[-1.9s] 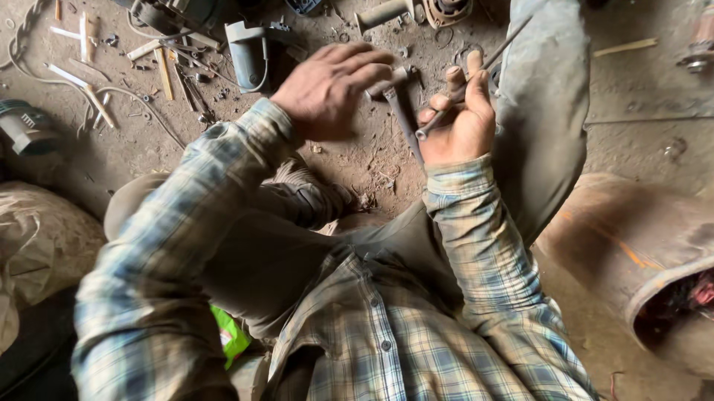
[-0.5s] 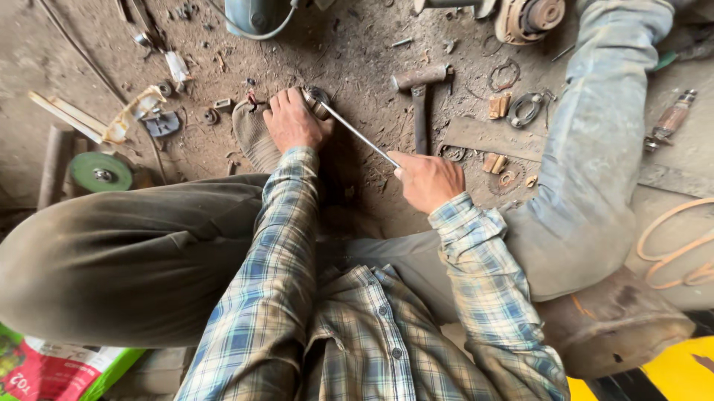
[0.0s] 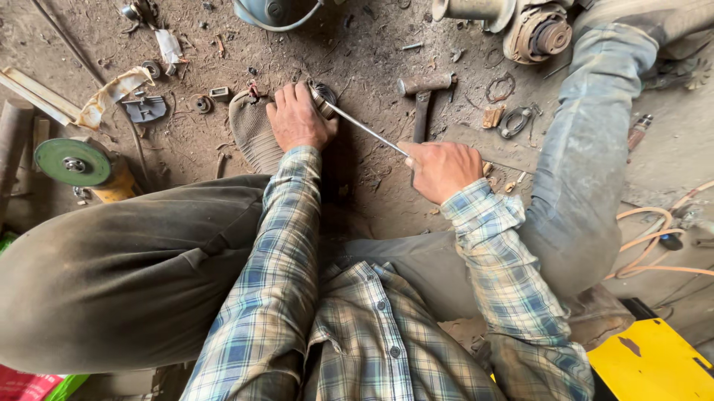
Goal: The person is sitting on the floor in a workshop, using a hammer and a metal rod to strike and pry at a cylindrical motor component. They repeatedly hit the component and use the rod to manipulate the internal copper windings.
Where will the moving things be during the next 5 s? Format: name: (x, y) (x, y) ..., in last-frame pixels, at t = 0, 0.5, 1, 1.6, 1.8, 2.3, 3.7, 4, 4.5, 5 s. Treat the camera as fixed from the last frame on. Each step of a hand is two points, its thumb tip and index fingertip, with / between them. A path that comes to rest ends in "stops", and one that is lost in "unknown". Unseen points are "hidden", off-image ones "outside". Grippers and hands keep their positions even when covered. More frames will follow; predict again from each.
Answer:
long metal rod: (368, 130) (372, 127) (378, 122) (362, 116) (349, 140) (343, 152) (366, 119) (365, 114) (364, 105) (380, 88)
left hand: (331, 120)/(300, 85) (334, 120)/(305, 87) (337, 123)/(308, 88) (333, 121)/(309, 89) (330, 116)/(307, 91) (331, 114)/(306, 93) (328, 115)/(312, 82) (322, 94)/(307, 81) (329, 109)/(307, 87) (332, 113)/(311, 87)
right hand: (413, 158)/(398, 146) (412, 153)/(404, 145) (422, 136)/(418, 146) (385, 134)/(390, 134) (361, 180)/(368, 156) (348, 192)/(348, 169) (387, 144)/(391, 139) (343, 120)/(347, 118) (398, 124)/(393, 125) (427, 79)/(411, 78)

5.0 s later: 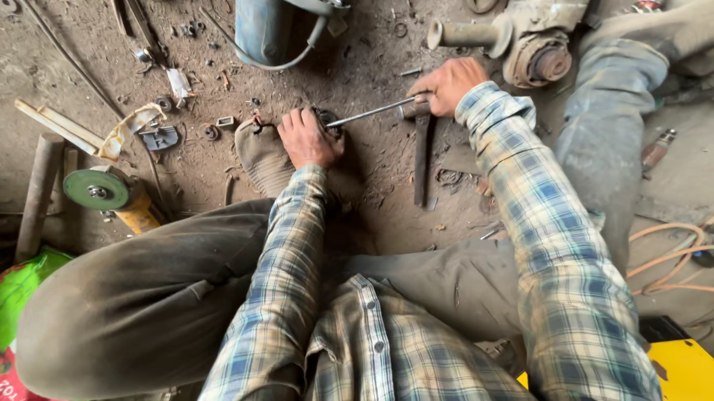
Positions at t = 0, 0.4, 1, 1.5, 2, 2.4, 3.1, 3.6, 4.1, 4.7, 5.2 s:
long metal rod: (379, 109) (348, 159) (379, 121) (370, 152) (337, 202) (345, 195) (364, 164) (365, 172) (502, 291) (466, 302) (426, 289)
cylindrical motor stator with copper windings: (325, 123) (325, 124) (330, 128) (316, 115) (314, 119) (317, 123) (331, 126) (330, 120) (422, 231) (379, 316) (358, 326)
left hand: (334, 137)/(310, 115) (325, 133)/(314, 117) (337, 140)/(316, 115) (329, 134)/(307, 115) (314, 123)/(302, 115) (304, 119)/(302, 118) (317, 131)/(311, 110) (348, 142)/(310, 106) (418, 313)/(442, 221) outside/(404, 342) outside/(383, 325)
right hand: (426, 97)/(410, 97) (361, 187)/(364, 166) (420, 107)/(408, 108) (399, 167)/(403, 161) (329, 234)/(321, 214) (314, 249)/(307, 228) (381, 191)/(369, 165) (378, 196)/(374, 181) (526, 324)/(522, 299) (497, 334)/(495, 316) (430, 328)/(435, 308)

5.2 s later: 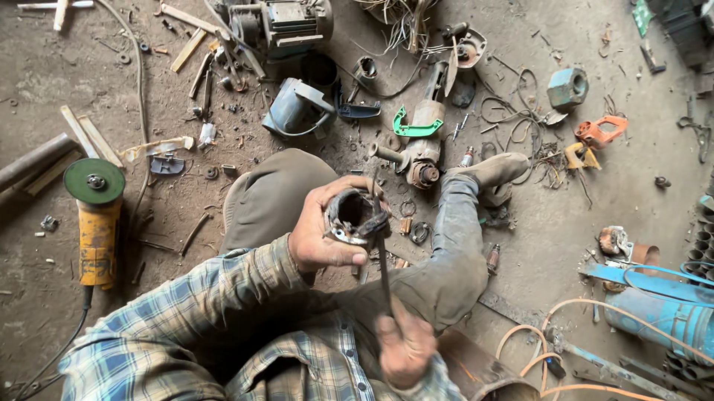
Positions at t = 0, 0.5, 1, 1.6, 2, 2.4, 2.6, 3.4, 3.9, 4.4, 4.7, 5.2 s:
long metal rod: (385, 278) (406, 277) (450, 280) (426, 143) (421, 159) (419, 166) (419, 172) (425, 137) (429, 85) (411, 63) (406, 64) (378, 122)
cylindrical motor stator with copper windings: (357, 216) (361, 215) (335, 200) (280, 171) (262, 161) (278, 151) stops
left hand: (361, 261)/(380, 196) (370, 257)/(386, 189) (366, 216)/(373, 182) (316, 168)/(307, 167) (300, 163)/(296, 156) (315, 102)/(314, 96) (363, 121)/(371, 116) (413, 147)/(405, 144) (378, 91)/(401, 80) (379, 66)/(380, 62) (392, 75)/(384, 70) (391, 114)/(410, 103)
right hand: (381, 319)/(388, 297) (412, 308)/(416, 287) (455, 319)/(461, 302) (418, 186)/(412, 176) (420, 204)/(414, 192) (414, 205)/(411, 190) (418, 198)/(413, 197) (379, 187)/(384, 186) (351, 224)/(366, 222) (356, 220)/(367, 222) (356, 217)/(365, 223) (351, 200)/(351, 208)

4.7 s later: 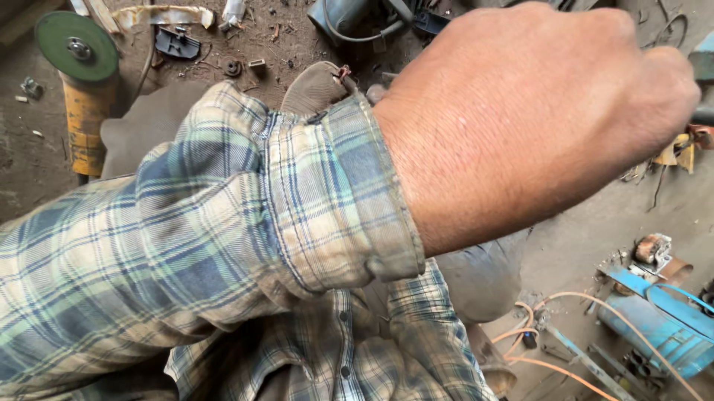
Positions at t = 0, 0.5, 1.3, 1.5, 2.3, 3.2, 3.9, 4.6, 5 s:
long metal rod: (703, 115) (502, 120) (418, 123) (404, 118) (388, 135) (392, 120) (394, 119) hidden hidden
hammer with cylindrical steel head: hidden hidden (507, 192) (491, 184) (462, 168) (393, 175) (384, 182) (422, 148) (432, 128)
left hand: (636, 113)/(623, 95) (534, 119)/(584, 114) (418, 124)/(426, 127) (408, 119)/(416, 123) (384, 131)/(407, 135) (380, 127)/(406, 115) (386, 118)/(405, 113) (392, 104)/(409, 98) (403, 102)/(411, 96)
right hand: (387, 155)/(395, 161) (388, 141)/(384, 147) (510, 240)/(511, 225) (498, 234)/(503, 220) (482, 229)/(483, 215) (447, 225)/(456, 203) (432, 200)/(433, 185) (469, 209)/(474, 188) (466, 204)/(468, 184)

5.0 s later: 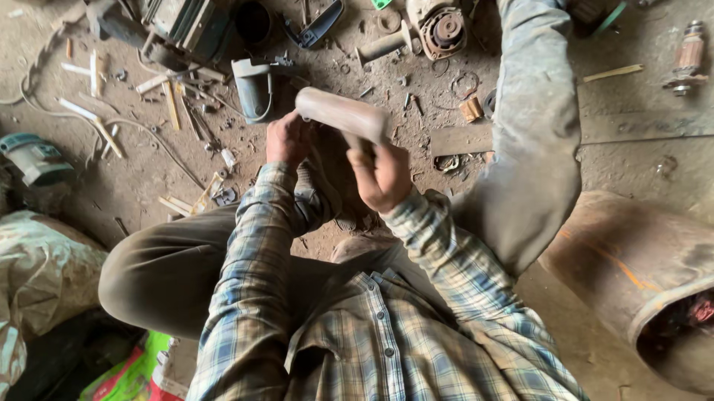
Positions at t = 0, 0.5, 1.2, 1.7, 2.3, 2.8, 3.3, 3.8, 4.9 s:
long metal rod: hidden (248, 98) (323, 109) (280, 153) (313, 101) (328, 112) (323, 123) (303, 110) hidden
hammer with cylindrical steel head: (343, 116) (382, 100) (392, 93) (397, 88) (426, 77) (420, 79) (408, 81) (397, 83) (381, 151)
left hand: (309, 122)/(309, 114) (262, 92)/(271, 91) (313, 115)/(316, 113) (311, 130)/(308, 134) (336, 90)/(346, 87) (350, 101)/(341, 120) (348, 104)/(334, 127) (326, 97)/(325, 114) (344, 146)/(346, 123)
right hand: (353, 150)/(354, 134) (382, 133)/(375, 141) (379, 133)/(386, 138) (380, 131)/(392, 128) (404, 118)/(415, 107) (401, 119)/(413, 106) (398, 123)/(408, 106) (392, 123)/(403, 107) (387, 173)/(390, 154)

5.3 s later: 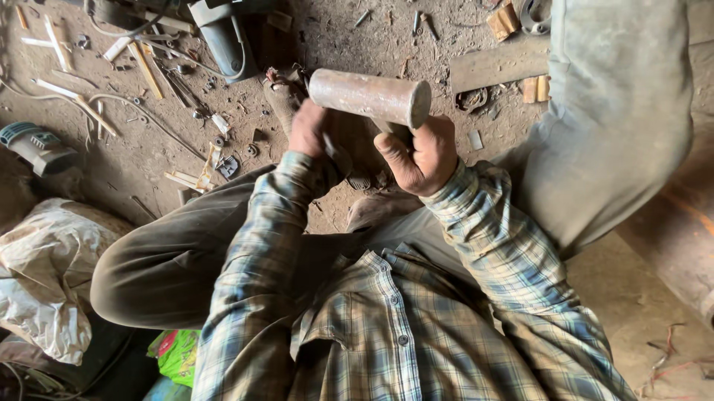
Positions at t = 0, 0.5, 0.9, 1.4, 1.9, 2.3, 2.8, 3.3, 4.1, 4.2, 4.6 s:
long metal rod: hidden (279, 86) (282, 90) (267, 82) (250, 72) (236, 64) (288, 73) (296, 75) (280, 72) (278, 72) (243, 42)
hammer with cylindrical steel head: (369, 99) (370, 82) (370, 75) (330, 104) (326, 97) (394, 44) (375, 47) (342, 127) (315, 63) (331, 52) (414, 38)
left hand: (335, 121)/(337, 99) (298, 54)/(302, 42) (311, 61)/(311, 45) (317, 63)/(322, 56) (325, 73)/(322, 59) (248, 28)/(263, 24) (304, 36)/(313, 37) (310, 66)/(310, 48) (309, 59)/(313, 52) (277, 51)/(285, 47) (259, 24)/(279, 22)
right hand: (379, 137)/(383, 108) (381, 124)/(384, 94) (384, 123)/(384, 86) (360, 129)/(366, 99) (351, 125)/(356, 94) (398, 97)/(405, 63) (388, 96)/(396, 63) (348, 117)/(350, 77) (343, 103)/(351, 79) (358, 92)/(364, 70) (387, 70)/(387, 42)

